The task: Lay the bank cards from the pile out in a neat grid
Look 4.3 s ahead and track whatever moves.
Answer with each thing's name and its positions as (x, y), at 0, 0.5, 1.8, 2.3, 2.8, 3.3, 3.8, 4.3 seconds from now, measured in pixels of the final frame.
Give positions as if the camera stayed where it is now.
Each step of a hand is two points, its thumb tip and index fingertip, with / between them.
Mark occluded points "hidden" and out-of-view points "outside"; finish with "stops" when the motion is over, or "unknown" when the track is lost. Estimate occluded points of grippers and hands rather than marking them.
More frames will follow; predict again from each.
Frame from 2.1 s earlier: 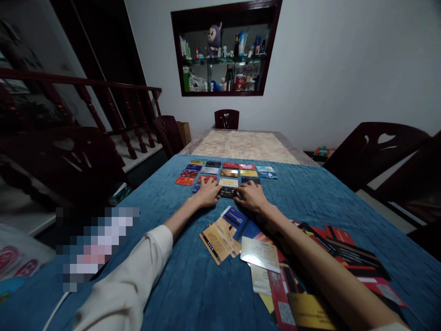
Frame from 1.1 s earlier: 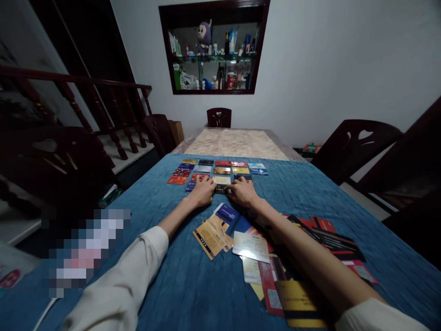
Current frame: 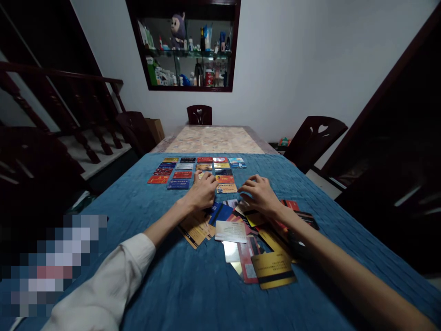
glossy black card with gold lettering: (231, 232) (231, 232) (230, 224) (229, 214) (229, 212) (225, 210) (225, 208) (222, 204)
left hand: (211, 194)/(219, 188) (221, 218)/(223, 215) (221, 229)/(219, 234) (213, 219)/(220, 224) (217, 216)/(224, 217) (214, 210)/(220, 210) (214, 209)/(219, 208) (212, 209)/(218, 199)
right hand: (241, 195)/(237, 193) (241, 218)/(238, 214) (242, 226)/(235, 225) (243, 215)/(235, 211) (243, 213)/(234, 208) (235, 218)/(231, 204) (235, 213)/(229, 201) (235, 210)/(228, 198)

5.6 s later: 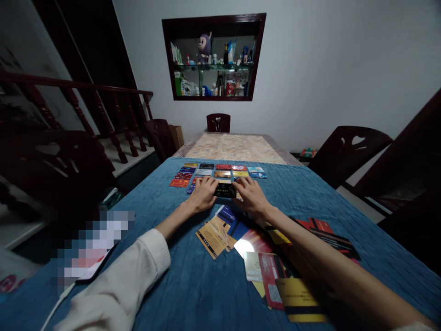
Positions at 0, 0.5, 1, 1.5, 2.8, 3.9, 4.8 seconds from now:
left hand: (215, 196)/(221, 184) (212, 196)/(217, 188) (212, 196)/(215, 192) (213, 197)/(215, 191) (215, 195)/(216, 191) (282, 255)/(296, 249) (276, 242)/(277, 236)
right hand: (235, 197)/(231, 184) (229, 198)/(229, 189) (229, 198)/(229, 192) (229, 198)/(229, 192) (236, 196)/(233, 193) (295, 225)/(290, 223) (291, 245)/(286, 234)

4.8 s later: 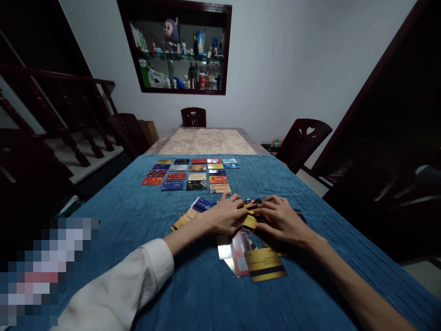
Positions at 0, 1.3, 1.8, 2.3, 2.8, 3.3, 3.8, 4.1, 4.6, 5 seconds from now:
gold bank card: (251, 219) (248, 207) (248, 204) (247, 201) (240, 193) (224, 199) (223, 203) (221, 201) (222, 198) (221, 193)
left hand: (244, 224)/(246, 219) (234, 206)/(242, 207) (234, 204)/(241, 205) (231, 204)/(238, 205) (226, 201)/(230, 197) (219, 202)/(223, 202) (212, 204)/(218, 202) (211, 204)/(218, 201) (211, 201)/(217, 197) (210, 198)/(216, 187)
right hand: (256, 224)/(253, 216) (258, 210)/(253, 205) (261, 209)/(257, 209) (258, 202)/(254, 201) (248, 191)/(240, 190) (225, 201)/(224, 198) (234, 199)/(229, 199) (231, 201)/(227, 198) (227, 202)/(224, 191) (229, 198)/(224, 187)

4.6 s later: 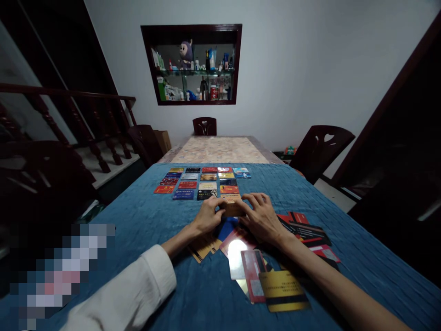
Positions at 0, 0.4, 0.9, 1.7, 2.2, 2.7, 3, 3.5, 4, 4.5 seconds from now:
gold bank card: (234, 209) (232, 203) (229, 193) (214, 174) stops
left hand: (222, 211)/(228, 207) (222, 208)/(228, 197) (221, 204)/(224, 189) (207, 183)/(210, 175) (203, 179)/(205, 175) (202, 181)/(204, 179) (200, 182)/(203, 181) (199, 183)/(203, 181) (203, 179)/(207, 177) (230, 190)/(233, 187)
right hand: (240, 213)/(236, 202) (241, 210)/(236, 197) (237, 200)/(233, 189) (223, 183)/(220, 173) (216, 179)/(216, 175) (215, 180)/(214, 178) (215, 180)/(214, 179) (215, 179)/(215, 179) (223, 178)/(221, 176) (246, 186)/(245, 189)

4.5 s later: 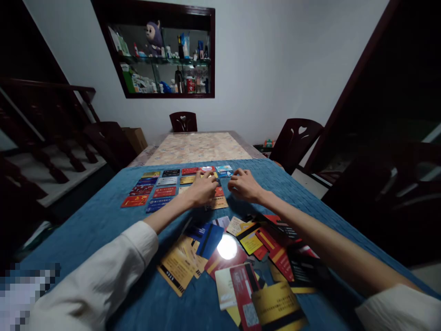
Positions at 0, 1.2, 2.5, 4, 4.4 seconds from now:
black card with white print: (283, 230) (276, 232) (258, 221) (255, 212) (259, 213)
left hand: (213, 195)/(217, 191) (280, 261)/(284, 251) (251, 229)/(247, 233) (244, 218)/(248, 223) (251, 214)/(255, 212)
right hand: (230, 188)/(230, 191) (274, 219)/(268, 217) (268, 226)/(259, 223) (270, 209)/(263, 205) (264, 211)/(254, 207)

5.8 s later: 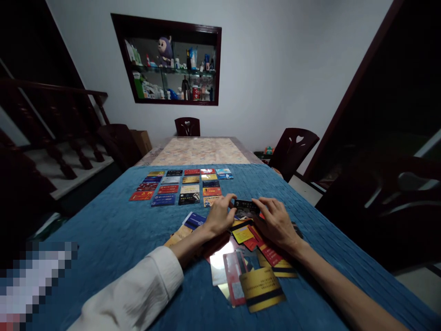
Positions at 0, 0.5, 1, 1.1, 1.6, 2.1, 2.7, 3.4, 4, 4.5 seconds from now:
black card with white print: (245, 208) (248, 208) (240, 193) (236, 187) (230, 178) stops
left hand: (233, 209)/(238, 201) (236, 213)/(241, 198) (229, 202)/(231, 191) (227, 196)/(228, 186) (223, 186)/(222, 179) (223, 187)/(222, 183) (224, 186)/(224, 186) (227, 187)/(229, 186) (284, 237)/(278, 230) (288, 252)/(282, 242)
right hand: (255, 214)/(250, 200) (257, 212)/(253, 199) (248, 199)/(242, 187) (244, 193)/(238, 182) (235, 183)/(231, 177) (234, 185)/(231, 181) (233, 186)/(230, 183) (241, 186)/(237, 181) (262, 196)/(257, 195) (268, 209)/(263, 208)

